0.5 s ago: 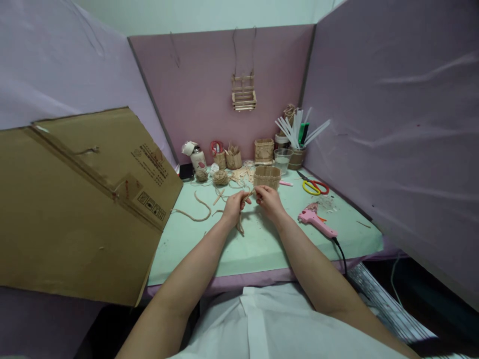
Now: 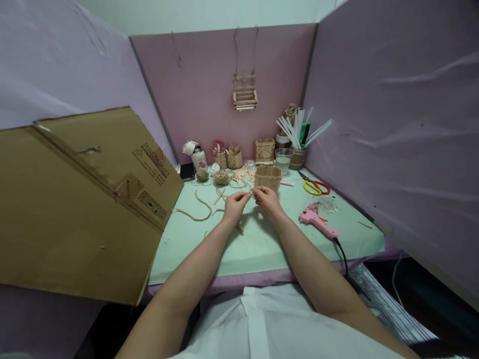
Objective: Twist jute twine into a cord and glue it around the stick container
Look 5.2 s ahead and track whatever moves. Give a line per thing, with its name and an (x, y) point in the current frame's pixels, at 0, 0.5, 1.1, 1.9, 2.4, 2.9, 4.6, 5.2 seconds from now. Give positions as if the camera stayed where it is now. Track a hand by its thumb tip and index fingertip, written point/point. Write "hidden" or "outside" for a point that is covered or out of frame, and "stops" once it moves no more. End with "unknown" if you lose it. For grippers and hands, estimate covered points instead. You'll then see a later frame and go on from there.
jute twine strands: (251, 193) (250, 193) (248, 193) (248, 195) (241, 218) (250, 202) (262, 202) (248, 198)
left hand: (252, 193)/(252, 196) (251, 194)/(250, 194) (246, 193)/(246, 193) (248, 194)/(247, 195) (249, 194)/(247, 196) (252, 198)/(254, 204) (263, 202)/(265, 208) (249, 197)/(253, 198)

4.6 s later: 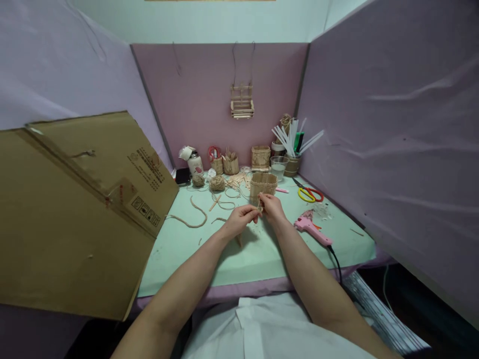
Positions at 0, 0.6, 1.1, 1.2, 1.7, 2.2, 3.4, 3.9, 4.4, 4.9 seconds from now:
jute twine strands: (258, 209) (244, 205) (239, 221) (238, 220) (251, 203) (240, 190) (209, 232) (214, 207) (218, 208) (219, 208)
length of jute twine: (199, 226) (199, 226) (199, 226) (199, 226) (199, 226) (199, 226) hidden (221, 205) (226, 211) (220, 210)
left hand: (259, 210)/(261, 215) (244, 204)/(249, 205) (246, 203)/(249, 203) (243, 201)/(246, 199) (249, 207)/(249, 211) (211, 193)/(208, 195) (205, 217)/(213, 219) (218, 188)/(218, 186) (221, 191)/(220, 187) (222, 191)/(222, 190)

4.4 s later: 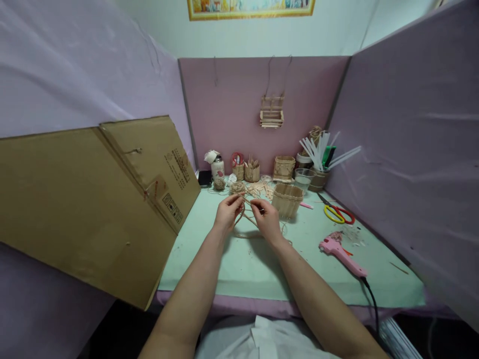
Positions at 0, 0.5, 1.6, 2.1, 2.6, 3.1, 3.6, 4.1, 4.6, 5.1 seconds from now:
jute twine strands: (241, 213) (242, 214) (263, 163) (246, 154) (237, 158) (236, 165) (239, 187) (252, 200) (263, 208) (261, 195)
left hand: (246, 197)/(245, 192) (247, 197)/(247, 196) (262, 117)/(260, 115) (241, 93)/(237, 95) (224, 97)/(222, 98) (214, 113)/(210, 115) (251, 142)/(246, 142) (259, 166)/(257, 164) (257, 173)/(258, 172) (257, 136)/(253, 138)
right hand: (252, 205)/(249, 204) (250, 206)/(248, 205) (262, 173)/(259, 178) (248, 189)/(248, 194) (244, 200)/(243, 206) (255, 205)/(253, 211) (254, 187)/(253, 181) (249, 169)/(248, 179) (250, 177)/(249, 184) (258, 165)/(257, 176)

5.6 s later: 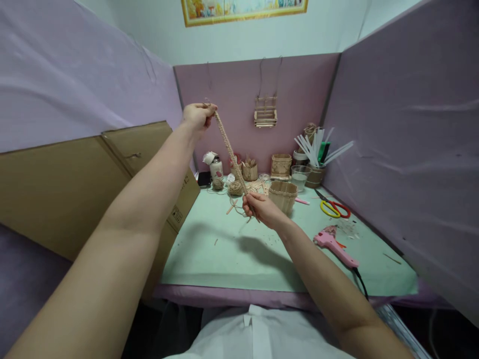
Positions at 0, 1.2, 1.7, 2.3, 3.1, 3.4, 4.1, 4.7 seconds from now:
jute twine strands: (233, 158) (230, 171) (230, 178) (217, 220) (218, 219) (223, 219) stops
right hand: (245, 193)/(245, 202) (254, 211)/(252, 216) (258, 213)/(257, 219) (258, 214)/(254, 219) (260, 200)/(267, 189) (250, 205)/(250, 205) (255, 204)/(256, 203) (255, 208)/(252, 202)

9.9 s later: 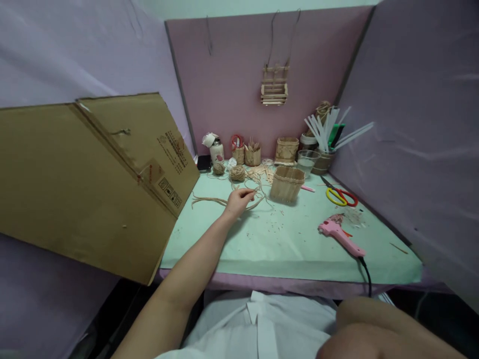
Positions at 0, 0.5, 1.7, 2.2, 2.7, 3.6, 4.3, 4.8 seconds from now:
red and yellow scissors: (338, 194) (338, 194) (338, 194) (339, 193) (348, 191) (288, 228) (287, 224) (334, 186)
left hand: (254, 193)/(256, 193) (258, 196)/(259, 196) (264, 206)/(264, 212) (262, 200)/(260, 206) (260, 200)/(260, 201) (265, 199)/(263, 203) (263, 195)/(261, 201) (255, 190)/(255, 191)

